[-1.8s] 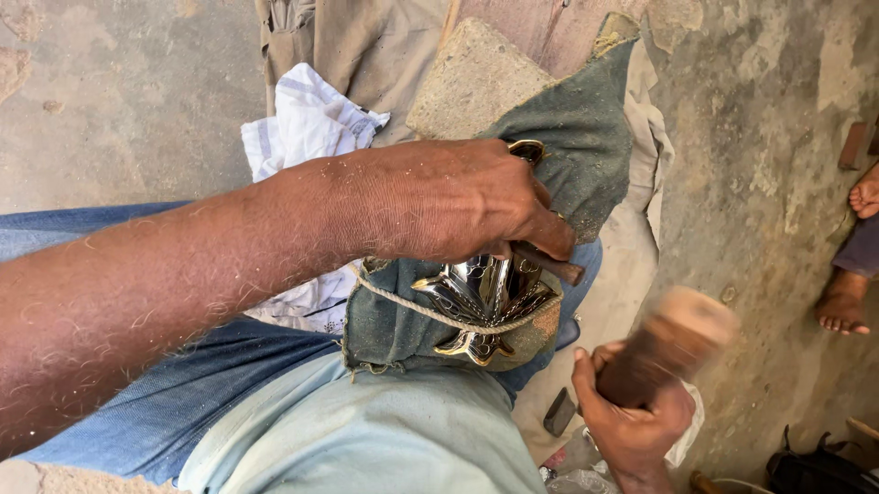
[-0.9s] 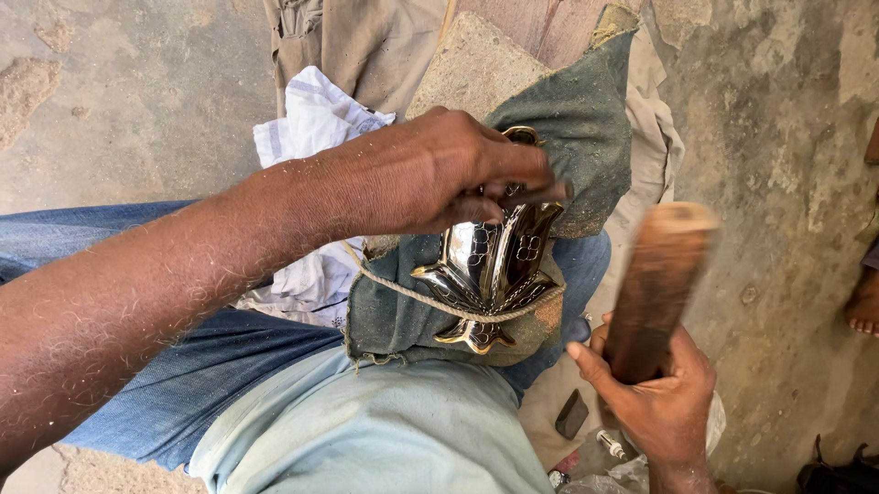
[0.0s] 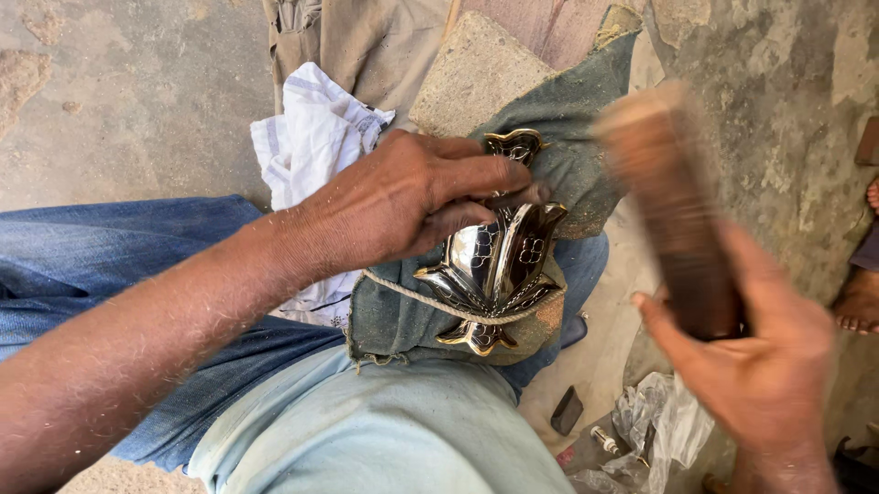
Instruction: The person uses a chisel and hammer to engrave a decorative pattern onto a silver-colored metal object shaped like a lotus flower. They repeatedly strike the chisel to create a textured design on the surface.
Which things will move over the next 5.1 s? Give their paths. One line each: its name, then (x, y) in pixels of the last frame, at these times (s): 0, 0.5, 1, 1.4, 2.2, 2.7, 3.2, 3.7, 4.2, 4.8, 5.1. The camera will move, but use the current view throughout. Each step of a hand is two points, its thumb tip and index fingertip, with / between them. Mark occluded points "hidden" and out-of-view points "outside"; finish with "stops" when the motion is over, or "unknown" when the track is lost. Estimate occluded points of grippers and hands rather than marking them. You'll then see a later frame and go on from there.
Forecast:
small metal chisel: (514, 198) (472, 166) (431, 158) (420, 159) (486, 121) (471, 118) (441, 131) (436, 132) (466, 123) (514, 137) (545, 161)
wooden mallet stick: (676, 222) (629, 134) (553, 67) (549, 28) (682, 67) (619, 69) (586, 60) outside (709, 1) (857, 133) (740, 228)
left hand: (500, 223)/(528, 179) (472, 208)/(474, 144) (457, 192)/(429, 150) (452, 187)/(417, 174) (486, 170)/(490, 104) (481, 168)/(470, 111) (464, 166)/(436, 146) (465, 166)/(437, 151) (486, 167)/(471, 121) (505, 180)/(525, 119) (511, 202)/(563, 145)
right hand: (653, 296)/(703, 231) (680, 206)/(667, 133) (665, 127)/(603, 50) (627, 110)/(577, 14) (704, 155)/(715, 69) (679, 100)/(630, 32) (688, 62)/(639, 6) (691, 31)/outside (727, 94)/(666, 37) (740, 227)/(768, 170) (662, 319)/(693, 269)

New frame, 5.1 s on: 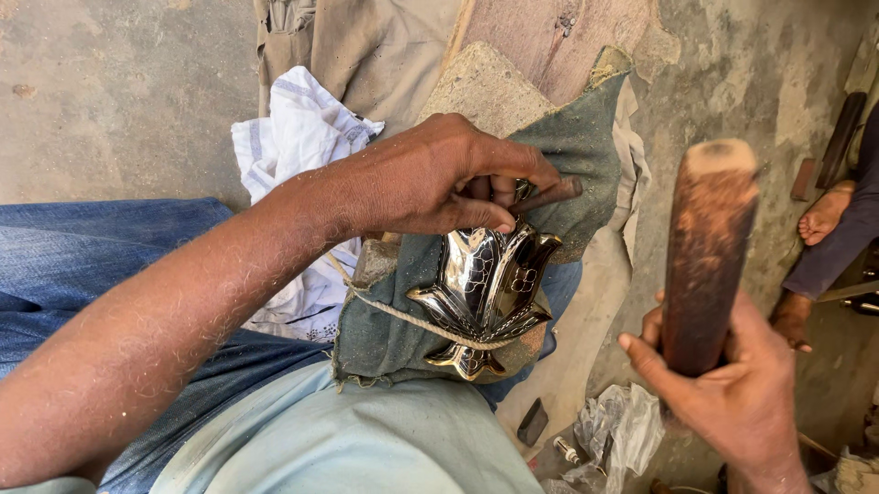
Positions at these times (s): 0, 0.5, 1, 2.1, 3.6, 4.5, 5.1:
small metal chisel: (545, 196) (531, 215) (543, 210) (495, 147) (496, 167) (509, 239) (484, 170)
wooden mallet stick: (706, 268) (775, 291) (797, 294) (750, 121) (714, 145) (669, 270) (771, 285)
left hand: (509, 232)/(563, 183) (508, 237)/(553, 201) (508, 235)/(552, 194) (487, 191)/(491, 143) (487, 214)/(489, 157) (480, 251)/(525, 222) (478, 210)/(493, 156)
right hand: (634, 346)/(663, 301) (663, 345)/(704, 309) (665, 327)/(696, 311) (675, 203)/(682, 176) (694, 240)/(708, 206) (651, 284)/(675, 267) (643, 285)/(688, 259)

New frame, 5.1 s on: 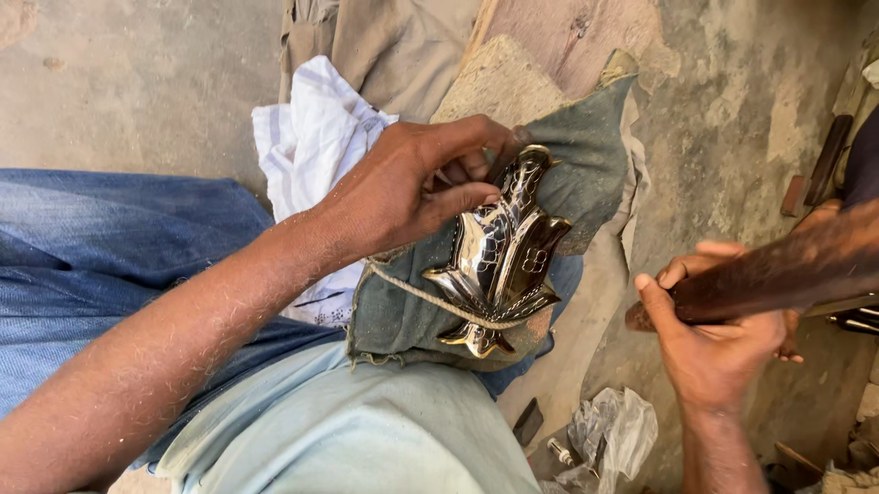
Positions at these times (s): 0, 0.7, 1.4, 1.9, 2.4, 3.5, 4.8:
small metal chisel: (504, 156) (509, 161) (473, 148) (489, 168) (514, 207) (501, 178) (576, 263)
wooden mallet stick: (776, 279) (696, 150) (703, 104) (762, 122) (648, 247) (778, 221) (688, 357)
left hand: (497, 195)/(514, 143) (499, 198)/(518, 146) (482, 191)/(477, 138) (487, 211)/(497, 154) (499, 228)/(524, 184) (502, 219)/(522, 170) (535, 264)/(588, 251)
right hand: (650, 279)/(695, 253) (687, 235)/(694, 160) (670, 177)/(680, 84) (708, 216)/(740, 144) (666, 297)/(695, 236) (655, 297)/(693, 272) (602, 354)/(625, 352)

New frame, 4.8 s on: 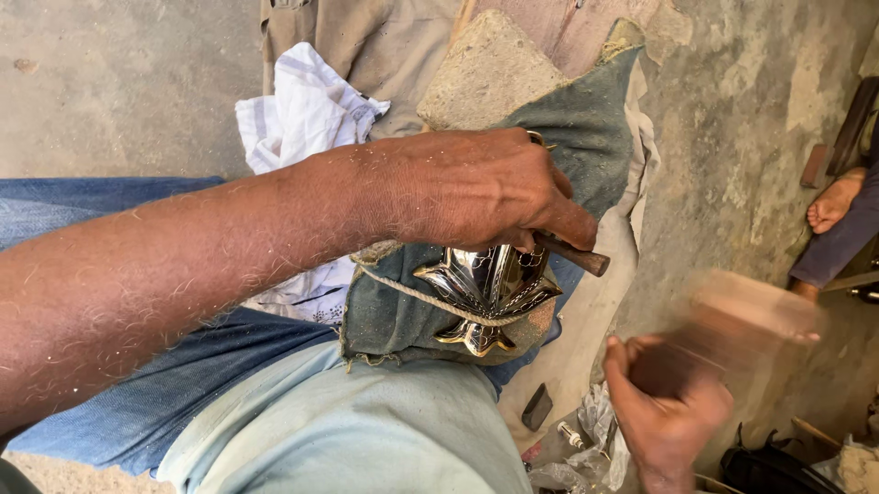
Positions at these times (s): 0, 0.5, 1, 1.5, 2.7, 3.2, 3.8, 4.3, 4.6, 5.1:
small metal chisel: (569, 251) (558, 241) (550, 228) (532, 212) (452, 167) (451, 144) (510, 158) (622, 215) (623, 192) (623, 228)
wooden mallet stick: (700, 343) (641, 300) (655, 277) (643, 261) hidden hidden hidden (580, 294) (657, 321) (691, 274)
lotus-shaped metal vase: (494, 257) (494, 257) (494, 257) (494, 257) (491, 244) (520, 225) stops
left hand: (526, 256)/(581, 238) (525, 256)/(584, 232) (515, 244)/(557, 214) (512, 238)/(558, 193) (445, 204)/(453, 156) (462, 182)/(459, 142) (521, 211)/(515, 184) (593, 231)/(651, 196) (597, 226)/(638, 184) (587, 232)/(633, 207)
right hand: (609, 343)/(634, 340) (627, 328)/(647, 323) (636, 314)/(661, 307) (633, 304)/(665, 284) (491, 324)/(523, 292) (544, 307)/(564, 284) (473, 220)/(468, 210) (545, 303)/(561, 284) (592, 312)/(622, 295) (605, 299)/(627, 287)

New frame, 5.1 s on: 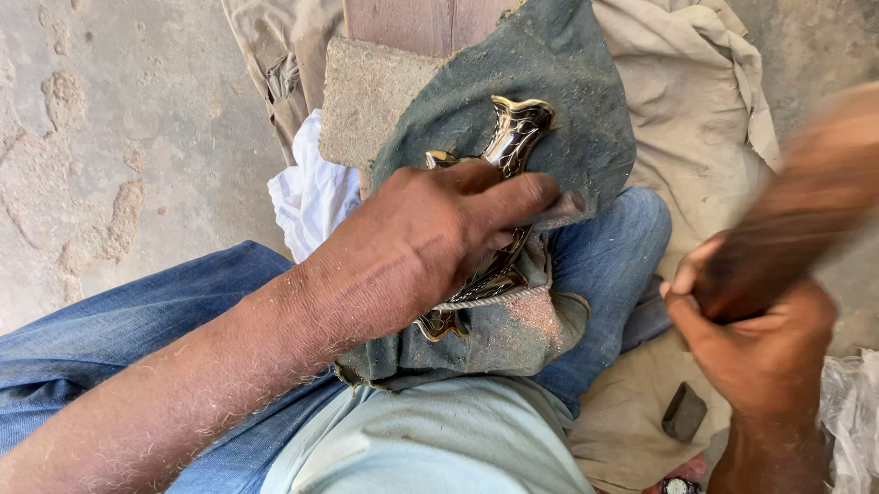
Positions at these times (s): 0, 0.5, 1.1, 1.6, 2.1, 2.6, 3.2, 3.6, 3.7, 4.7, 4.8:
small metal chisel: (547, 215) (561, 273) (555, 297) (538, 181) (438, 161) (439, 157) (455, 198) (430, 166) (422, 171) (478, 193) (478, 206)
wooden mallet stick: (790, 220) (638, 311) (708, 372) (733, 372) (708, 258) (808, 26) (805, 80) (766, 2) (630, 116) (692, 197) (828, 179)
left hand: (500, 236)/(549, 186) (518, 254)/(583, 258) (539, 272)/(568, 296) (488, 218)/(542, 192) (443, 220)/(439, 143) (434, 213)/(437, 130) (440, 231)/(464, 169) (434, 221)/(425, 149) (431, 222)/(417, 150) (457, 235)/(483, 165) (459, 243)/(498, 176)
right hand: (662, 286)/(681, 264) (599, 334)/(621, 322) (593, 348)/(614, 343) (607, 345)/(645, 336) (653, 303)/(682, 257) (713, 164)/(744, 94) (729, 224)/(740, 164) (713, 168)/(680, 90) (730, 165)/(683, 84) (709, 276)/(743, 250) (703, 297)/(736, 269)

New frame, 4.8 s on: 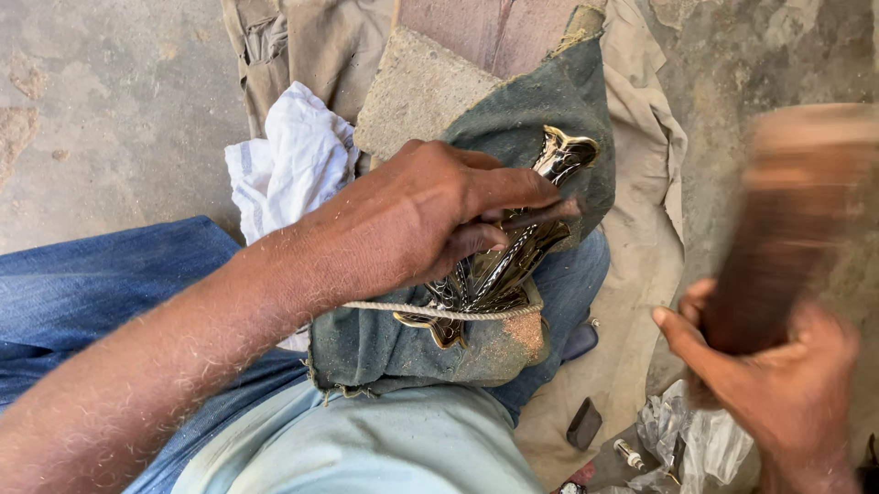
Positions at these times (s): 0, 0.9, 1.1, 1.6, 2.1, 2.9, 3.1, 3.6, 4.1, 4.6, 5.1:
small metal chisel: (540, 215) (494, 176) (500, 181) (515, 195) (481, 177) (547, 254) (555, 258) (509, 197) (465, 188) (477, 201) (551, 239)
wooden mallet stick: (776, 247) (776, 357) (788, 195) (713, 180) (805, 215) (690, 294) (691, 323) (673, 203) (834, 219) (627, 178) (745, 223)
left hand: (510, 246)/(568, 192) (485, 231)/(503, 163) (487, 229)/(500, 166) (490, 232)/(516, 175) (485, 230)/(477, 167) (520, 264)/(580, 240) (509, 255)/(573, 237) (494, 238)/(513, 185) (481, 232)/(452, 201) (487, 238)/(475, 185) (524, 258)/(570, 218)
right hand: (667, 325)/(696, 305) (709, 336)/(762, 312) (680, 300)/(732, 240) (706, 264)/(722, 212) (681, 244)/(716, 221) (615, 343)/(645, 331) (614, 345)/(640, 341) (674, 269)/(699, 256) (673, 229)/(696, 193) (680, 225)/(698, 178) (659, 320)/(681, 299)

